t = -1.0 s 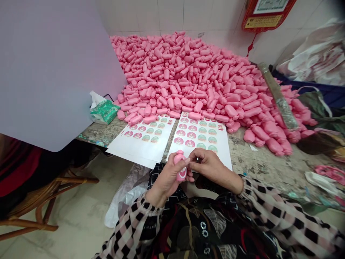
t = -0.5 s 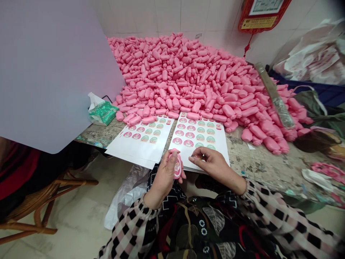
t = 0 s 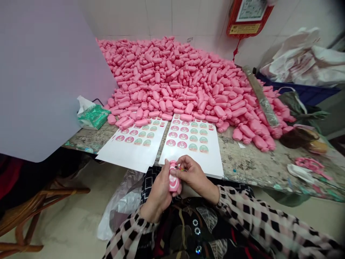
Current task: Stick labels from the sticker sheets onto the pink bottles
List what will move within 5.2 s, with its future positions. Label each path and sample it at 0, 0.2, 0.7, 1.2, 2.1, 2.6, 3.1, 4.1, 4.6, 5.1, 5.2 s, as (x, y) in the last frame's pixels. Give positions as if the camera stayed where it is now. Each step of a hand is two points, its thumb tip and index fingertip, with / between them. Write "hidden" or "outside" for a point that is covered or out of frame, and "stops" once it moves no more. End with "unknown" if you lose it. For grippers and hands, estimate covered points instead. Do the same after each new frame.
pink bottle: (174, 178) (164, 195) hidden hidden hidden hidden hidden hidden hidden hidden hidden
sticker sheet with pink and green labels: (192, 145) (192, 145) (192, 145) (192, 145) (184, 143) (132, 167) (133, 139) (136, 140) stops
pink bottle: hidden hidden hidden hidden hidden hidden hidden (213, 124) (190, 159) (202, 172) (202, 164)
left hand: (170, 161)/(179, 170) (167, 181)/(172, 183) unknown
right hand: (173, 171)/(180, 167) (184, 166)/(187, 166) (229, 139)/(228, 139) (199, 173)/(195, 161) (190, 124)/(185, 118) (190, 120)/(187, 115) (189, 120)/(187, 114) (216, 128)/(214, 123) (207, 157)/(195, 152) (216, 166)/(206, 154) (219, 152)/(213, 142)

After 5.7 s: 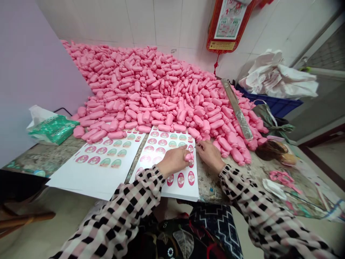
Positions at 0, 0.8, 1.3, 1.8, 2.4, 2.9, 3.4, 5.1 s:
pink bottle: (188, 157) (189, 160) (189, 160) (189, 160) (189, 160) (189, 161) (189, 162) (171, 173)
oval pink label: (190, 148) (190, 148) (190, 148) (190, 148) (190, 148) (191, 149) (191, 149) (173, 172)
left hand: (191, 163)/(190, 158) (193, 164)/(193, 153) (193, 165)/(193, 151) (193, 166)/(194, 154) (194, 168)/(194, 155) (193, 170)/(195, 157) (194, 169)/(196, 156) (180, 170)/(181, 163)

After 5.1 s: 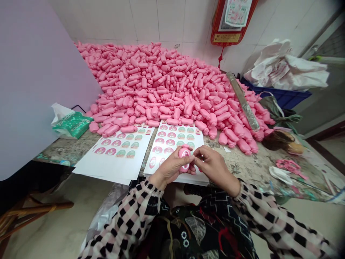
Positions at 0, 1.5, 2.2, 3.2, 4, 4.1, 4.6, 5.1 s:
pink bottle: (213, 133) (215, 134) (188, 173) (201, 165) stops

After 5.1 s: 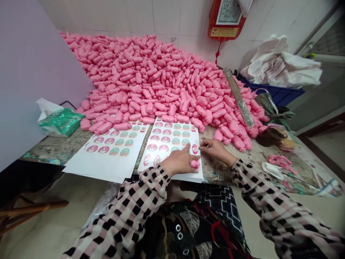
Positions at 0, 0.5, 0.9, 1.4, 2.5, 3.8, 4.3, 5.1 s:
pink bottle: (195, 163) (195, 163) (195, 163) (178, 159) (179, 164) hidden hidden hidden
pink bottle: (218, 135) (218, 135) (218, 135) (218, 135) (218, 135) (218, 135) (218, 135) (199, 153)
oval pink label: (195, 149) (195, 149) (196, 144) (181, 158) (180, 167) hidden hidden hidden
left hand: (199, 173)/(200, 158) (199, 172)/(200, 157) (200, 172)/(200, 159) (172, 144)/(186, 154) (185, 155)/(185, 157) (124, 233)/(122, 230) unknown
right hand: (200, 148)/(201, 149) (198, 148)/(202, 150) (200, 142)/(205, 145) (187, 157)/(191, 160) (187, 163)/(188, 165) (185, 179)/(189, 182) (218, 150)/(218, 150) (207, 154)/(203, 157)

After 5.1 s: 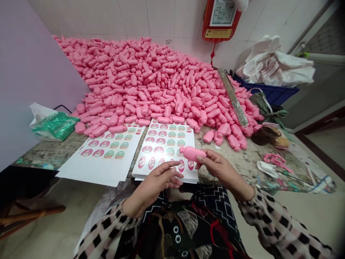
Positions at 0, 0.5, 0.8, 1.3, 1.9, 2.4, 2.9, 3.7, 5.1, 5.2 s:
pink bottle: (193, 154) (167, 174) (189, 179) (192, 184) stops
left hand: (176, 170)/(181, 166) (179, 169)/(178, 166) (190, 187)/(193, 174) (189, 187)/(197, 172) (189, 187)/(197, 172) stops
right hand: (200, 155)/(197, 158) (194, 175)/(190, 176) (200, 161)/(198, 161) (198, 161)/(197, 163) (199, 159)/(198, 161) (198, 162)/(197, 163) (197, 161)/(196, 163) (197, 164)/(197, 165) (194, 161)/(199, 164) (194, 161)/(199, 164)

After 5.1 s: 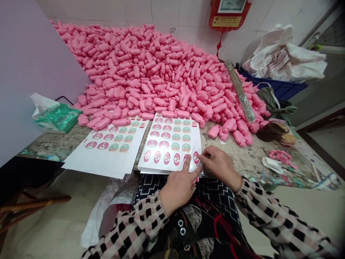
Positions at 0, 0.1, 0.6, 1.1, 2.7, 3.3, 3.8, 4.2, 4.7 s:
pink bottle: (196, 180) (196, 179) (191, 182) (181, 167) (134, 209) hidden hidden hidden hidden
pink bottle: (214, 132) (214, 132) (214, 132) (214, 132) (214, 132) (211, 132) (170, 171) (185, 180) (185, 180)
oval pink label: (197, 158) (197, 158) (202, 152) (182, 165) hidden hidden hidden hidden hidden
left hand: (193, 183)/(202, 165) (193, 183)/(202, 165) (191, 186)/(201, 170) (177, 149)/(188, 154) (143, 198)/(141, 206) (133, 209)/(131, 221) (178, 166)/(176, 163) (186, 187)/(191, 170) (181, 183)/(190, 169)
right hand: (200, 155)/(205, 159) (200, 155)/(204, 159) (206, 150)/(210, 153) (189, 165)/(191, 167) (209, 142)/(209, 140) (209, 133)/(211, 128) (192, 170)/(187, 163) (194, 158)/(194, 159) (193, 157)/(193, 159)

